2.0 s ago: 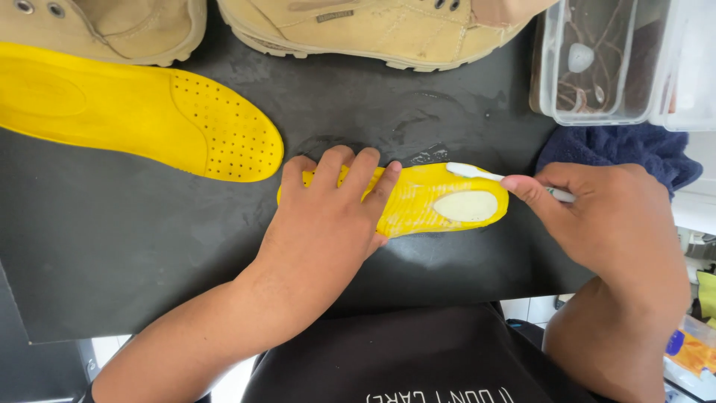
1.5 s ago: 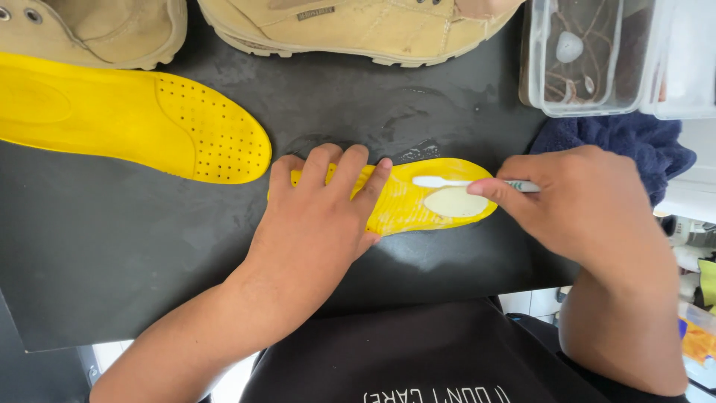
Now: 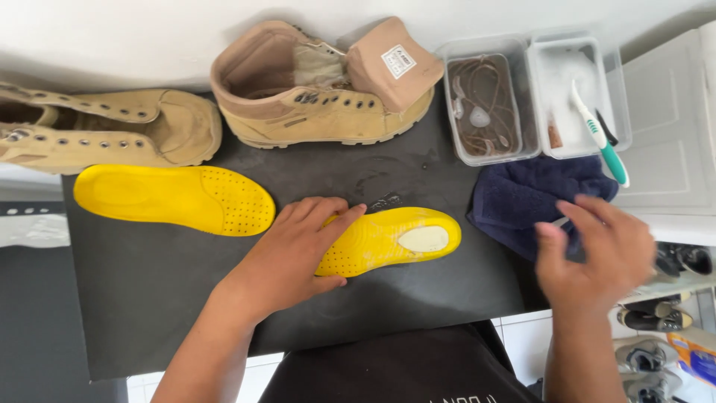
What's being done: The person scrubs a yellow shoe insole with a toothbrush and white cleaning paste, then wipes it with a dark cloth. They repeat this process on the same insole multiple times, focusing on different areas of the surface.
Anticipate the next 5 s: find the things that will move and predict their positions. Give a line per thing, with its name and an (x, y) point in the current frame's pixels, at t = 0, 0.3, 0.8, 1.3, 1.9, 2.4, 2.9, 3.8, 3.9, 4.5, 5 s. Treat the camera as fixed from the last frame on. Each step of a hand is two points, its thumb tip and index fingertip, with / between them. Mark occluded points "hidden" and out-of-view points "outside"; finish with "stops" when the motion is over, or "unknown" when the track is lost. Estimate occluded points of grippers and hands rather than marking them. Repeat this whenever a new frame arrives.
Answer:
yellow insole with white heel pad: (376, 240) (377, 246) (340, 282) (275, 270) (315, 250) (351, 239) (381, 262) (367, 268) (382, 254) (377, 253) (388, 251)
dark navy cloth: (535, 201) (532, 202) (427, 199) (384, 197) (474, 212) (468, 273) (431, 223) (414, 219) (429, 213) (443, 226) (456, 229)
left hand: (342, 285)/(362, 211) (344, 292)/(354, 231) (318, 330)/(312, 283) (263, 329)/(232, 279) (296, 308)/(275, 251) (335, 288)/(323, 235) (365, 289)/(363, 238) (364, 290)/(352, 233) (364, 290)/(357, 230) stops
right hand: (546, 217)/(562, 207) (502, 217)/(513, 193) (410, 239)/(419, 203) (339, 273)/(332, 231) (434, 266)/(428, 226) (440, 308)/(441, 294) (399, 245)/(401, 240) (381, 252)/(382, 241) (402, 235)/(398, 226) (422, 257)/(422, 249) (430, 258)/(433, 231)

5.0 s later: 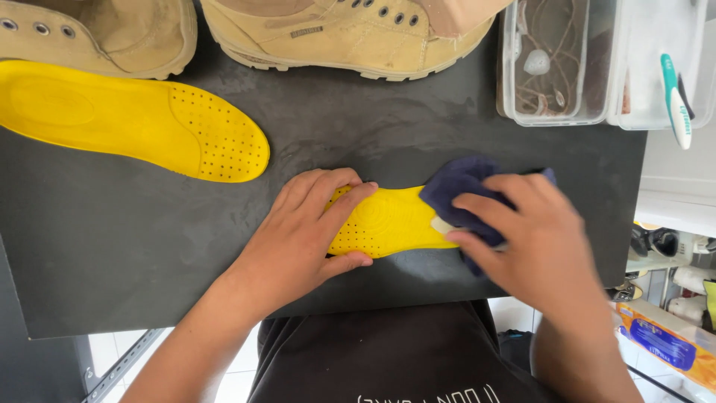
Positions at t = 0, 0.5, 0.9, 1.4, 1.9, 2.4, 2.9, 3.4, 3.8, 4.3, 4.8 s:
yellow insole with white heel pad: (403, 221) (402, 220) (397, 223) (402, 222) (359, 225) (408, 222) (410, 222) (410, 219) (409, 220) (407, 215) (419, 208)
white and teal toothbrush: (673, 90) (673, 90) (673, 90) (673, 90) (673, 90) (673, 90) (673, 90) (673, 90) (673, 90) (673, 90) (673, 118)
dark navy cloth: (483, 201) (512, 223) (472, 202) (537, 231) (444, 217) (545, 241) (537, 211) (542, 178) (579, 168) stops
left hand: (369, 260)/(372, 191) (366, 258)/(370, 191) (367, 259)/(371, 191) (368, 257)/(370, 191) (371, 257)/(372, 191) (367, 258)/(370, 191) (369, 259)/(372, 189) (368, 258)/(372, 189) (366, 256)/(369, 190) (373, 258)/(363, 186) (377, 248)/(389, 173)
right hand: (449, 232)/(458, 202) (469, 263)/(481, 252) (424, 225)/(427, 215) (520, 253)/(521, 242) (397, 257)/(391, 239) (531, 264)/(525, 250) (516, 212)/(520, 205) (502, 239)/(522, 178) (566, 194)/(580, 169) (660, 161)/(676, 156) (694, 153)/(691, 135)

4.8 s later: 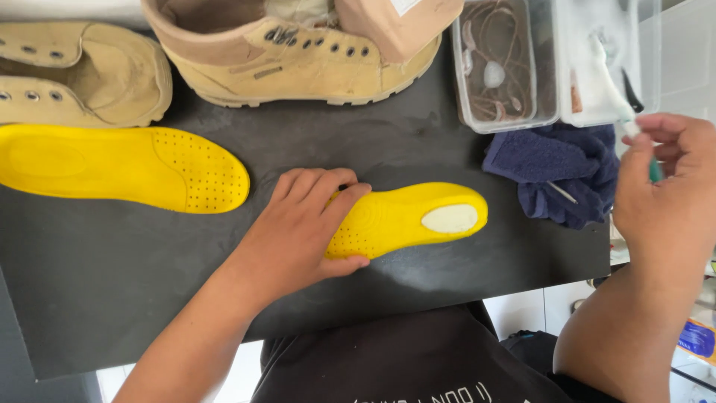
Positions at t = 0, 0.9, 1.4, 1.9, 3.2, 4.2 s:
yellow insole with white heel pad: (397, 219) (395, 215) (394, 213) (388, 210) (385, 212) (383, 214)
white and teal toothbrush: (624, 112) (632, 113) (624, 114) (539, 119) (447, 226) (447, 221)
left hand: (363, 262)/(365, 190) (362, 259)/(364, 187) (362, 259)/(363, 187) (360, 256)/(358, 185) (356, 260)/(348, 191) (354, 257)/(347, 194)
right hand: (649, 142)/(643, 126) (654, 140)/(642, 139) (638, 148)/(642, 134) (568, 132)/(557, 126) (463, 236)/(454, 225) (458, 227)/(453, 221)

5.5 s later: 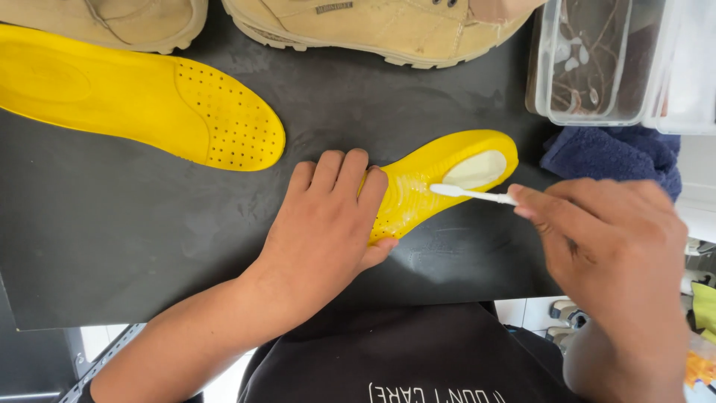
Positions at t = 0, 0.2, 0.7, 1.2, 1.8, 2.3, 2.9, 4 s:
yellow insole with white heel pad: (423, 186) (410, 194) stops
white and teal toothbrush: (509, 199) (527, 176) (511, 185) (501, 189) (490, 187) (468, 233) (526, 227) (490, 191)
left hand: (388, 239)/(362, 192) (374, 239)/(369, 174) (366, 239)/(378, 172) (370, 240)/(381, 171) (369, 239)/(381, 169) (371, 243)/(367, 181) stops
right hand: (539, 192)/(516, 198) (572, 160)/(530, 168) (530, 173)/(510, 181) (524, 176)/(500, 184) (509, 178)/(490, 187) (477, 242)/(472, 234) (529, 231)/(524, 224) (501, 197)/(495, 189)

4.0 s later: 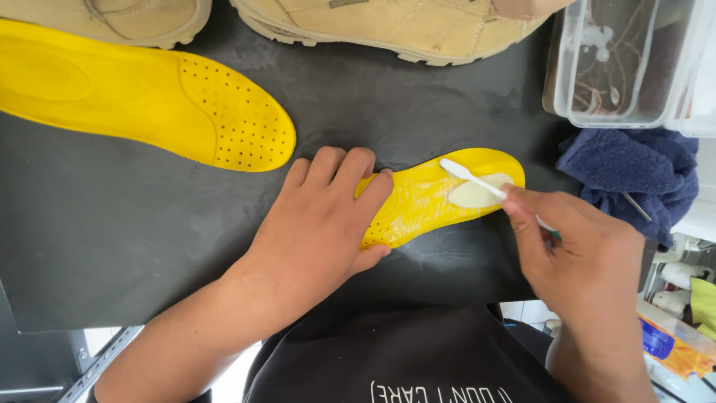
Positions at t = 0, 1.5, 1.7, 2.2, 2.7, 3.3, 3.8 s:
white and teal toothbrush: (503, 196) (453, 232) (476, 209) (446, 253) (538, 233) (541, 228) (503, 233)
right hand: (514, 202)/(508, 194) (461, 243)/(462, 226) (482, 222)/(488, 212) (449, 258)/(448, 250) (538, 235)/(541, 229) (541, 230)/(544, 224) (500, 237)/(507, 228)

